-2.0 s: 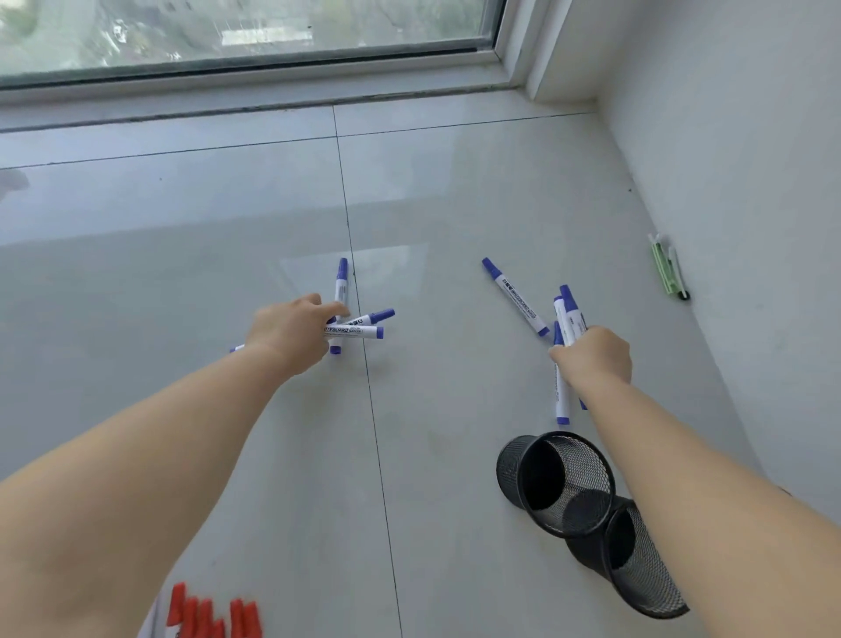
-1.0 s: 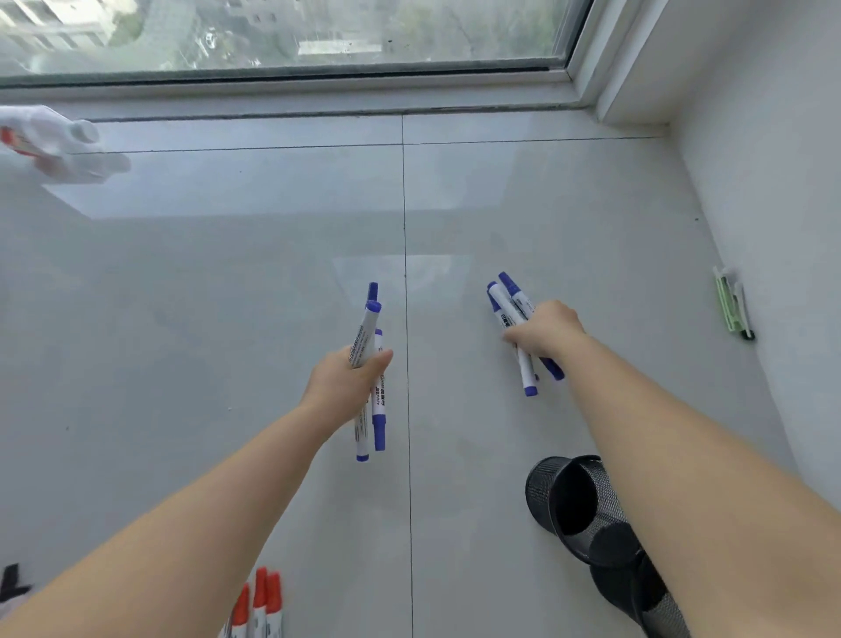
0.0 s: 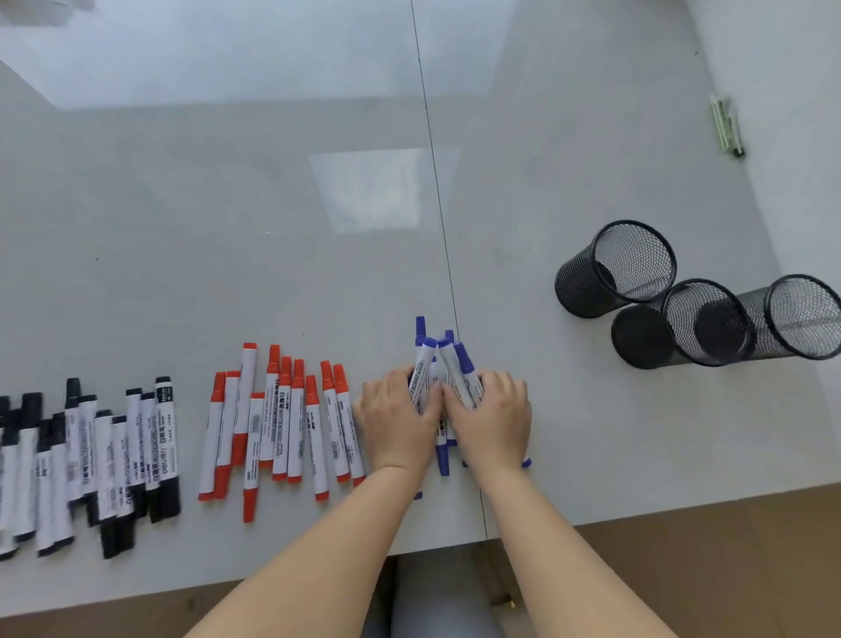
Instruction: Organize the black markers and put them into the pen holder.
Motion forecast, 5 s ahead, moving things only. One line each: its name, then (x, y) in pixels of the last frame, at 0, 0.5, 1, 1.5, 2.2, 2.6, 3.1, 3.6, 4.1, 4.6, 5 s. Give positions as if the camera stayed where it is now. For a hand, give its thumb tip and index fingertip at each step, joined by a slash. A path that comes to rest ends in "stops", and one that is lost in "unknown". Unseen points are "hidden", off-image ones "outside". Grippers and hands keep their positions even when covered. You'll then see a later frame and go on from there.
black mesh pen holder: (615, 270) (615, 270) (615, 270) (615, 270) (615, 266) (596, 257) (382, 255) (228, 255) (219, 253) (225, 260) (224, 264)
black mesh pen holder: (681, 325) (681, 325) (681, 325) (681, 325) (692, 322) (665, 305) (493, 262) (383, 245) (371, 240) (364, 241) (364, 241)
bunch of blue markers: (423, 395) (414, 401) (423, 401) (425, 426) stops
bunch of blue markers: (463, 388) (476, 395) (480, 385) (496, 392) stops
left hand: (432, 381)/(413, 371) (434, 379)/(408, 338) (445, 377)/(405, 329) (514, 344)/(482, 280) (618, 313)/(577, 239) (608, 298)/(561, 238) (413, 291)/(359, 241) (271, 287)/(208, 243) (267, 286)/(201, 248) (265, 305)/(180, 272) (457, 327)/(443, 299)
right hand: (443, 382)/(467, 383) (473, 377)/(497, 337) (473, 368)/(500, 331) (629, 386)/(649, 379) (640, 343)/(711, 307) (619, 328)/(678, 296) (456, 288)/(508, 250) (344, 276)/(401, 234) (336, 274)/(383, 232) (383, 289)/(427, 243) (599, 331)/(620, 315)

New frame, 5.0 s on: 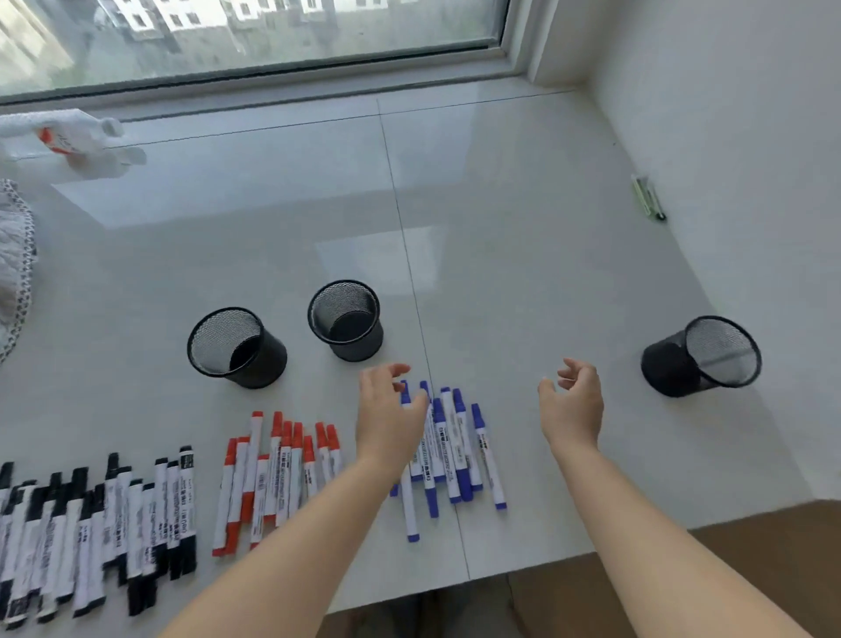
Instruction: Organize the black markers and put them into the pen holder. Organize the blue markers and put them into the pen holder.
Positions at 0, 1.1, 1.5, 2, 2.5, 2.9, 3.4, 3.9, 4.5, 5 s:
black mesh pen holder: (700, 357) (526, 298) (455, 304) (446, 307) (449, 334) stops
bunch of blue markers: (409, 487) (409, 487) (409, 487) (409, 487) (409, 487) (409, 487) (394, 447) (390, 427) (376, 342) (375, 289)
bunch of blue markers: (472, 447) (472, 447) (472, 447) (472, 447) (472, 447) (472, 447) (467, 424) (474, 411) (504, 234) (481, 265)
left hand: (420, 385)/(407, 363) (455, 366)/(441, 341) (391, 385)/(374, 362) (385, 379)/(380, 357) (391, 404)/(373, 381) (410, 444)/(370, 418) (397, 438)/(363, 419) (400, 428)/(363, 421) (391, 340)/(388, 359) (401, 269)/(398, 289)
right hand: (547, 378)/(565, 362) (498, 327)/(538, 301) (434, 337)/(470, 302) (440, 335)/(469, 304) (489, 376)/(486, 367) (453, 426)/(473, 407) (457, 420)/(481, 402) (467, 423)/(482, 425) (472, 230)/(471, 235) (454, 271)/(454, 284)

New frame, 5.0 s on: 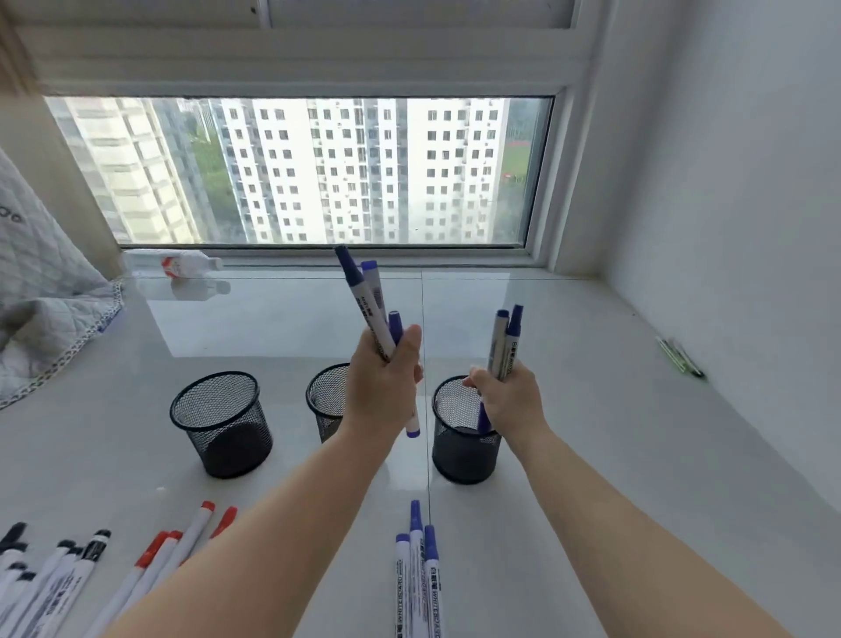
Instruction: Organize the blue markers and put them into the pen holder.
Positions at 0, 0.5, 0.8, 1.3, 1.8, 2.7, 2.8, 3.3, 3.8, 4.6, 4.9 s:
black mesh pen holder: (465, 431) (483, 500) (497, 526) (497, 526) (497, 526) (497, 526) (497, 526) (497, 526) (497, 526) (497, 526) (486, 551)
bunch of blue markers: (381, 335) (425, 408) (436, 426) (467, 476) (464, 474) (464, 474) (464, 474) (464, 474) hidden hidden hidden
bunch of blue markers: (499, 366) (509, 415) (505, 456) (509, 479) (514, 478) (514, 478) (514, 478) (514, 478) hidden hidden hidden
pair of blue markers: (410, 572) (410, 572) (410, 572) (410, 572) (410, 572) (378, 572) (382, 572) (400, 405) (464, 435) (487, 486) hidden
blue marker: (434, 585) (434, 585) (434, 585) (434, 585) (434, 585) (457, 604) (461, 622) (549, 454) (521, 461) hidden hidden
left hand: (412, 325)/(405, 344) (451, 396)/(454, 406) (474, 427)/(464, 434) (474, 446)/(463, 419) (391, 563)/(380, 549) (375, 595)/(355, 574) (374, 595)/(356, 579) (429, 404)/(414, 451) (482, 414)/(514, 436) (496, 466)/(465, 423) (438, 516)/(414, 471)
right hand: (470, 368)/(469, 384) (479, 422)/(494, 429) (485, 429)/(496, 435) (509, 437)/(511, 428) (493, 563)/(483, 555) (445, 587)/(460, 572) (439, 595)/(451, 609) (554, 415)/(558, 446) (533, 453)/(530, 459) (554, 469)/(558, 470) (509, 518)/(507, 485)

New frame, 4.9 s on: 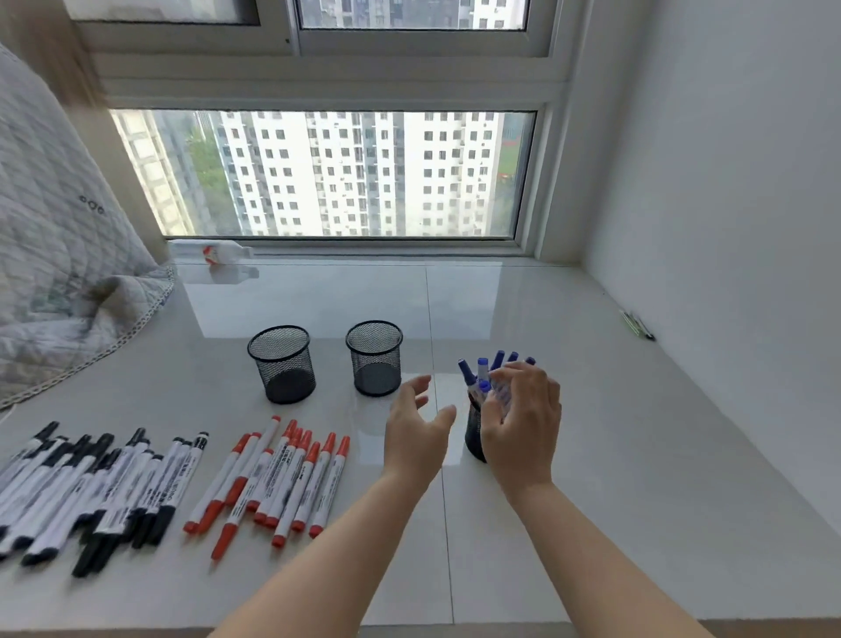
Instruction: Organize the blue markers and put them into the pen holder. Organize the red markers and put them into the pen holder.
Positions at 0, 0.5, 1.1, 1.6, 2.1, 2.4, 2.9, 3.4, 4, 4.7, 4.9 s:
black mesh pen holder: (374, 358) (374, 358) (374, 358) (374, 358) (374, 358) (374, 358) (374, 358) (375, 396) (392, 426) stops
bunch of red markers: (222, 483) (222, 483) (243, 452) (253, 456) (238, 452) (250, 410) (299, 329) (313, 323) (353, 374) (381, 396) (381, 396)
bunch of red markers: (322, 484) (322, 484) (313, 488) (338, 492) (348, 476) (387, 399) (398, 307) (402, 351) (406, 394) (400, 407) (400, 407)
left hand: (450, 404)/(433, 377) (271, 460)/(267, 443) (260, 454)/(231, 443) (254, 462)/(233, 466) (243, 450)/(232, 465) (258, 403)/(254, 418) (311, 328)/(304, 347) (333, 320)/(323, 336) (367, 357)/(382, 377) (294, 424)/(279, 414) (299, 447)/(263, 434)
right hand: (496, 399)/(495, 378) (345, 461)/(345, 450) (305, 460)/(345, 435) (320, 465)/(355, 441) (337, 465)/(353, 469) (367, 392)/(369, 395) (379, 300)/(379, 309) (384, 355)/(388, 365) (396, 367)/(396, 381) (332, 426)/(331, 414) (314, 459)/(312, 453)

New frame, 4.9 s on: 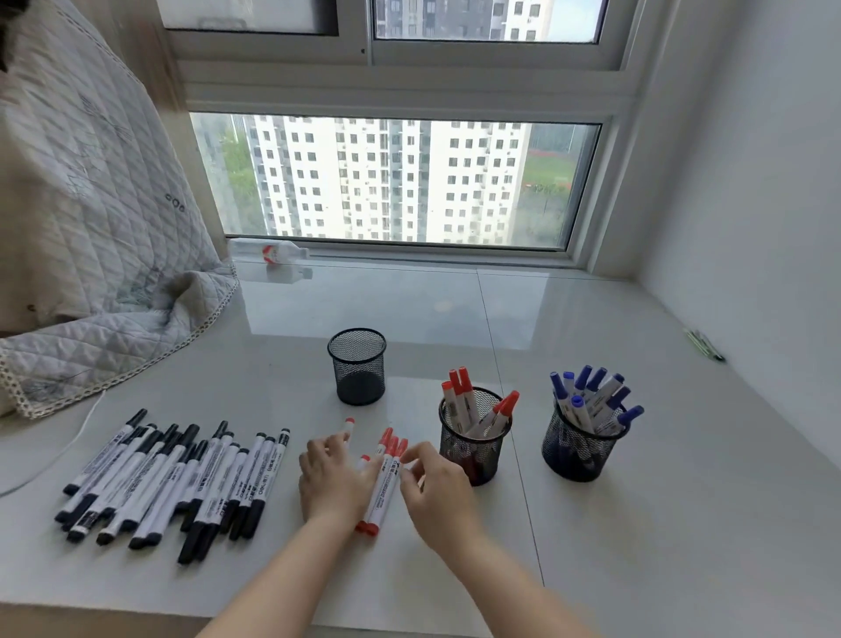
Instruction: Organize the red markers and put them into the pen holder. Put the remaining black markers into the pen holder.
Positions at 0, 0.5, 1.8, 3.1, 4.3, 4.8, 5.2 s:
bunch of red markers: (355, 460) (343, 458) (426, 369) (474, 389) hidden hidden hidden
pair of red markers: (382, 487) (389, 486) (516, 372) (517, 393) hidden hidden hidden
left hand: (378, 451)/(341, 435) (360, 462)/(328, 452) (442, 352)/(437, 371) (480, 393)/(471, 392) (460, 389)/(451, 362) (261, 469)/(263, 453) (127, 468)/(118, 455)
right hand: (403, 464)/(400, 458) (387, 455)/(411, 449) (506, 334)/(485, 358) (510, 380)/(517, 358) (478, 369)/(474, 353) (333, 448)/(327, 437) (247, 454)/(287, 437)

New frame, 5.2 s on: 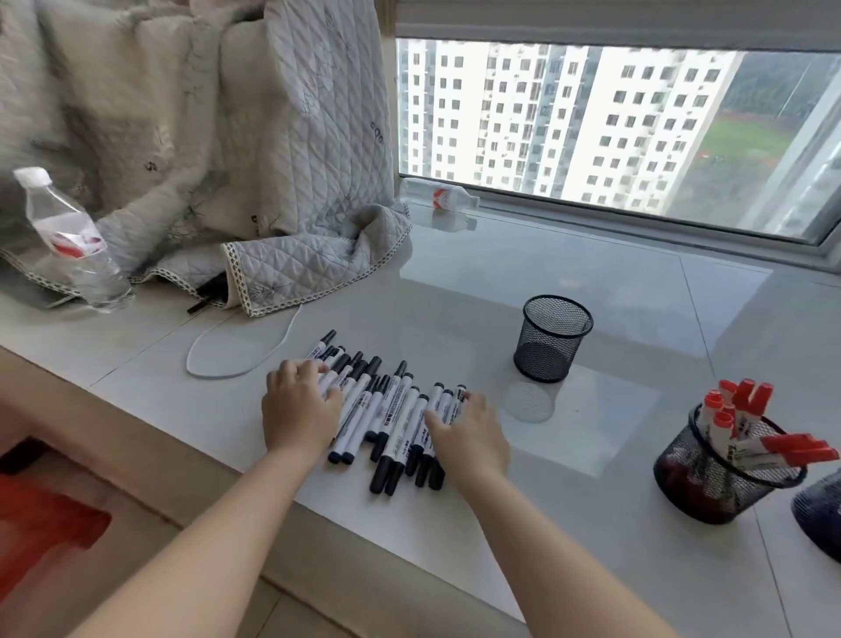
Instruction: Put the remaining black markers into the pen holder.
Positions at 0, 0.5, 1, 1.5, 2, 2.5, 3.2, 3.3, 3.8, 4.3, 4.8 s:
black mesh pen holder: (552, 338) (552, 338) (552, 338) (552, 338) (552, 338) (552, 338) (547, 357) (546, 371) (564, 440) (673, 493) (673, 493)
bunch of black markers: (307, 368) (308, 364) (311, 366) (295, 356) (295, 322) (465, 293) (490, 311) (498, 317) (501, 326) (543, 375) (591, 420)
bunch of black markers: (444, 434) (444, 428) (444, 426) (456, 417) (491, 421) (619, 266) (592, 325) (590, 338) (591, 398) (633, 419) (660, 429)
left hand: (328, 384)/(320, 370) (310, 363)/(290, 357) (313, 363)/(290, 369) (297, 355)/(286, 368) (303, 326)/(300, 341) (482, 304)/(466, 317) (509, 316)/(495, 318) (518, 319)/(505, 324) (534, 319)/(526, 344) (576, 383)/(569, 399) (609, 404)/(600, 413)
right hand: (432, 403)/(464, 396) (435, 405)/(469, 381) (437, 406)/(472, 380) (458, 411)/(464, 408) (471, 412)/(478, 415) (587, 255)/(590, 265) (568, 314)/(564, 320) (564, 327)/(564, 336) (559, 380)/(561, 386) (603, 382)/(603, 394) (649, 397)/(650, 399)

